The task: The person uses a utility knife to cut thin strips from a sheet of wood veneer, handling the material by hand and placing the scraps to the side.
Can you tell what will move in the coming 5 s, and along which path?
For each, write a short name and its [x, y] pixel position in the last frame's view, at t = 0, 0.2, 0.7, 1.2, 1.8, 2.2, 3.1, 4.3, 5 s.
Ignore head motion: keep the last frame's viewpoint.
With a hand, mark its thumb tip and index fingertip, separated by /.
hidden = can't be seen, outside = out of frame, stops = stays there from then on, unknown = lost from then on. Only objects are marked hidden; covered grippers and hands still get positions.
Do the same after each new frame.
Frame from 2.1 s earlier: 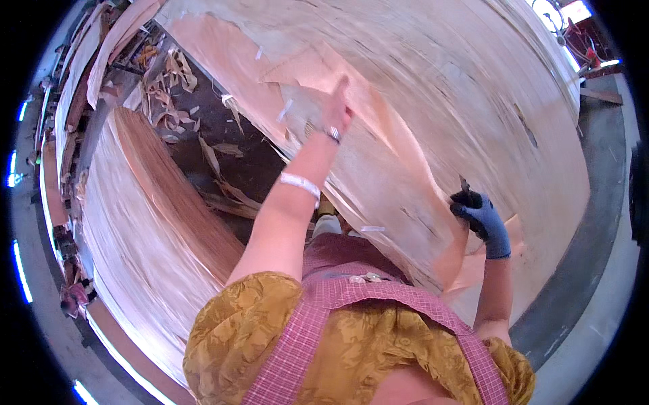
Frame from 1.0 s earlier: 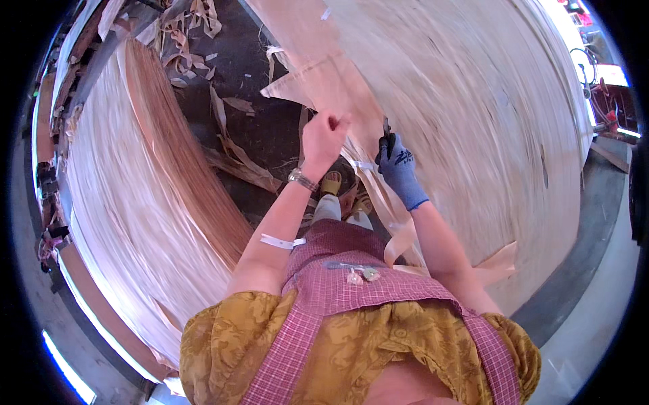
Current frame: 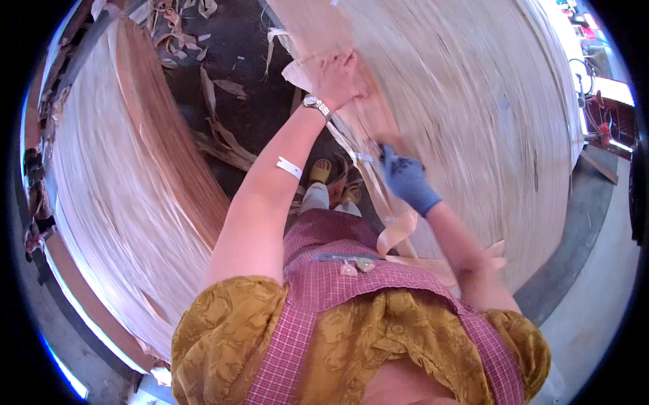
utility knife: [380, 150] [421, 168] [378, 92] [397, 185] [390, 143] [390, 133] [394, 132] [366, 184] [355, 174]
long pink veneer strip: [390, 187] [390, 187] [390, 187] [390, 187] [404, 199] [377, 193] [477, 285] stops
white tape strip: [289, 167] [291, 166] [292, 166] [281, 161] [295, 139] [293, 144] [293, 177] [323, 171] [323, 176]
short white tape piece: hidden hidden hidden hidden hidden hidden hidden [340, 196] [344, 210]
left hand: [363, 92]/[354, 55] [361, 92]/[352, 50] [366, 93]/[353, 43] [365, 90]/[352, 50] [358, 92]/[358, 48] [364, 92]/[373, 68] [358, 88]/[367, 70] [358, 83]/[361, 81] [362, 87]/[361, 80]
right hand: [387, 163]/[392, 150] [424, 169]/[423, 158] [384, 103]/[385, 93] [396, 196]/[412, 180] [384, 142]/[378, 140] [385, 122]/[376, 125] [386, 128]/[371, 129] [350, 204]/[342, 195] [345, 191]/[338, 177]

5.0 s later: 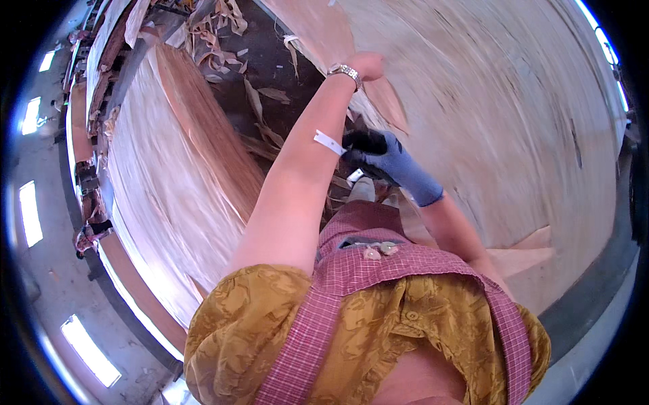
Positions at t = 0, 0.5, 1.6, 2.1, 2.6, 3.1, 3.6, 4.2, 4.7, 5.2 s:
utility knife: [363, 142] [399, 60] [419, 111] [436, 147] [385, 99] [486, 144] [475, 198] [512, 276] [514, 268] [477, 233]
long pink veneer strip: [507, 261] [507, 261] [507, 261] [507, 261] [507, 261] [507, 261] [507, 261] [523, 273] [568, 277] [510, 215]
white tape strip: [330, 143] [368, 66] [369, 61] stops
short white tape piece: [355, 176] [410, 96] [403, 119] stops
left hand: [378, 71]/[377, 65] [386, 89]/[384, 79] [392, 107]/[391, 83] [401, 141]/[412, 122] [367, 125]/[372, 101] [371, 122]/[376, 100] [450, 200]/[467, 185] [453, 249]/[475, 238] [537, 234]/[544, 216] [566, 129]/[568, 129]
right hand: [353, 157]/[348, 146] [394, 74]/[393, 71] [410, 120]/[423, 118] [424, 146]/[423, 151] [378, 107]/[386, 105] [473, 150]/[472, 149] [468, 197]/[475, 201] [507, 264]/[512, 276] [513, 254]/[527, 253] [471, 235]/[474, 224]

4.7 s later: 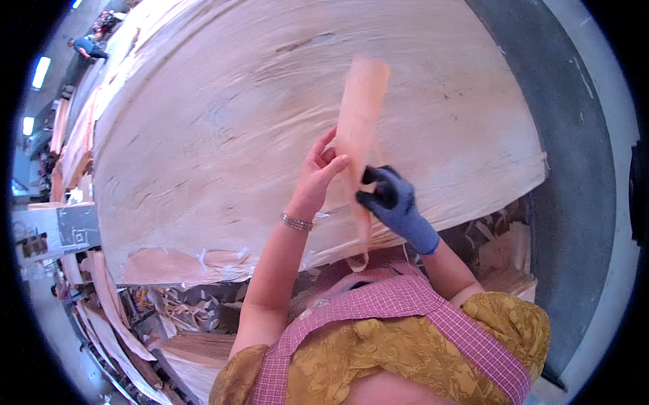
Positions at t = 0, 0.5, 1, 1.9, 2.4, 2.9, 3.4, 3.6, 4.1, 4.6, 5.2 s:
utility knife: [383, 189] [358, 208] [461, 68] [267, 62] [315, 68] [266, 105] [243, 100] [242, 103] [201, 131] [225, 134] hidden
long pink veneer strip: [357, 142] [280, 225] [187, 279] [174, 147] [151, 82] [180, 146] [159, 141] [154, 153] stops
short pink veneer piece: hidden hidden [414, 74] outside stops
left hand: [342, 156]/[336, 133] [213, 138]/[216, 131] [35, 248]/[35, 252] [236, 161]/[256, 151] [151, 86]/[162, 80] [169, 142]/[175, 137] [181, 140]/[186, 146] [214, 130]/[206, 126] [192, 137]/[179, 133] [198, 132]/[189, 131] [215, 137]/[198, 136]
right hand: [361, 193]/[369, 167] [353, 220]/[349, 208] [451, 82]/[449, 69] [252, 45]/[257, 48] [302, 50]/[307, 54] [255, 113]/[263, 116] [241, 116]/[247, 104] [241, 117]/[246, 105] [205, 131]/[207, 125] [231, 132]/[233, 128] [325, 82]/[328, 82]

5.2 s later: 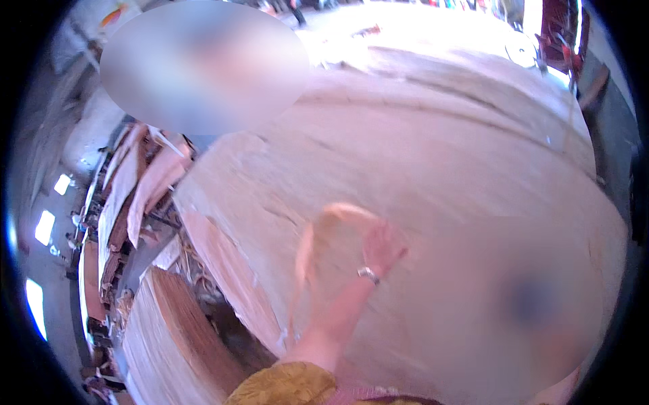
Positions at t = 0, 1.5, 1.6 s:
left hand: [403, 246]/[387, 224] [436, 259]/[435, 241] [438, 261]/[437, 246]
right hand: [515, 296]/[516, 297] [482, 263]/[483, 258] [487, 268]/[488, 262]

